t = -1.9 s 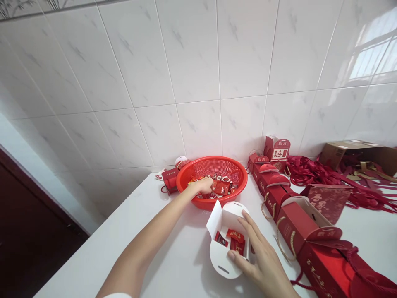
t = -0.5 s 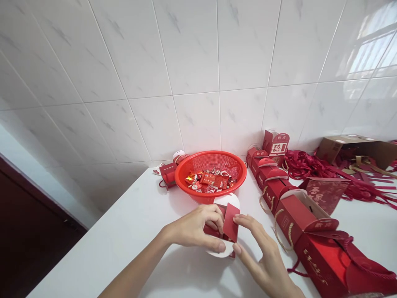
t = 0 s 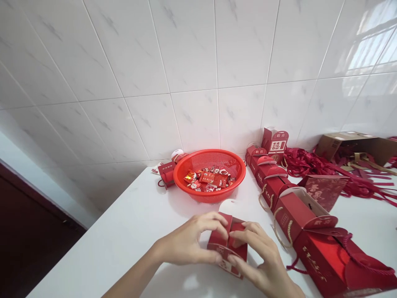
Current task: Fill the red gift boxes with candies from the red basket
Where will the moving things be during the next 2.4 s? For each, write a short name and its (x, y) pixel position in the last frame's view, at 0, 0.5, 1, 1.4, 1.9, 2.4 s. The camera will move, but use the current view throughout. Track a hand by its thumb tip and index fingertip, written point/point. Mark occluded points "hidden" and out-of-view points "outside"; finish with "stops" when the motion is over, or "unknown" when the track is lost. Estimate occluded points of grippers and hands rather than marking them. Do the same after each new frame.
small red gift box with white label: (228, 243) (239, 241) (246, 244) (242, 234) (365, 184) (357, 222)
left hand: (228, 269)/(229, 243) (239, 249)/(233, 196) (245, 257)/(244, 211) (244, 251)/(242, 216) (372, 184)/(332, 144) (373, 227)/(344, 200)
right hand: (230, 252)/(229, 237) (247, 236)/(246, 222) (281, 256)/(275, 237) (287, 273)/(279, 250) (261, 263)/(256, 268) (244, 257)/(247, 271)

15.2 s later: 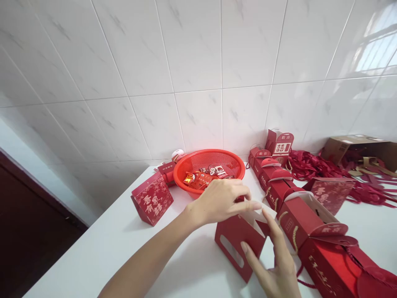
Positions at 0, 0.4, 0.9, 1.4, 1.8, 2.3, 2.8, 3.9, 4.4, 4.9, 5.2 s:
plain red gift box with oval window: (241, 242) (238, 244) (239, 240) (239, 237) (239, 236) (238, 238) (238, 237) (238, 242) (238, 240) (250, 195) (393, 179)
handful of red wrapped candies: hidden hidden hidden hidden (199, 172) (195, 178) (198, 181) (233, 211) hidden hidden hidden
left hand: (262, 204)/(248, 206) (271, 206)/(263, 209) (239, 193)/(245, 195) (200, 182)/(201, 183) (200, 171)/(206, 168) (197, 178)/(201, 177) (202, 189)/(204, 181) (234, 214)/(243, 218) (228, 226)/(237, 183) (242, 155)/(235, 155) (362, 130)/(359, 129)
right hand: (248, 239)/(264, 211) (247, 240)/(263, 212) (247, 241)/(259, 213) (248, 240)/(267, 211) (247, 241)/(266, 212) (247, 241)/(265, 213) (247, 241)/(263, 212) (247, 242)/(260, 213) (247, 240)/(269, 211) (275, 242)/(284, 230) (265, 243)/(262, 239)

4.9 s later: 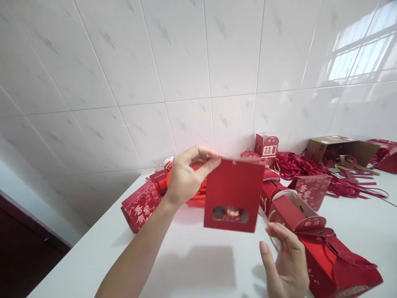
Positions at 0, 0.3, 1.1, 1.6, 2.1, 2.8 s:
plain red gift box with oval window: (233, 195) (347, 174) (330, 205) (330, 205) (330, 205) hidden
red floral gift box with gold characters: (141, 206) (141, 206) (141, 206) (141, 206) (171, 217) (230, 240)
left hand: (226, 160)/(221, 161) (323, 134)/(321, 133) (291, 188)/(295, 186) (141, 189)/(151, 182) unknown
right hand: (263, 240)/(270, 228) (254, 242)/(251, 238) (246, 245)/(242, 250) (240, 248)/(238, 252) (239, 247)/(236, 242) (246, 245)/(254, 219)

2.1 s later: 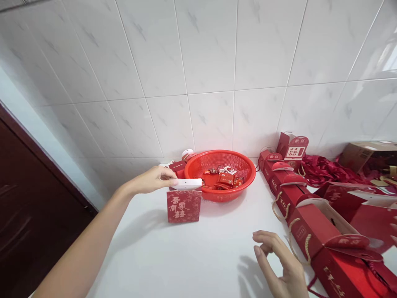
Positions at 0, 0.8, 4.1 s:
red floral gift box with gold characters: (192, 208) (249, 239) hidden
right hand: (257, 248)/(255, 243) (266, 248)/(277, 222) unknown

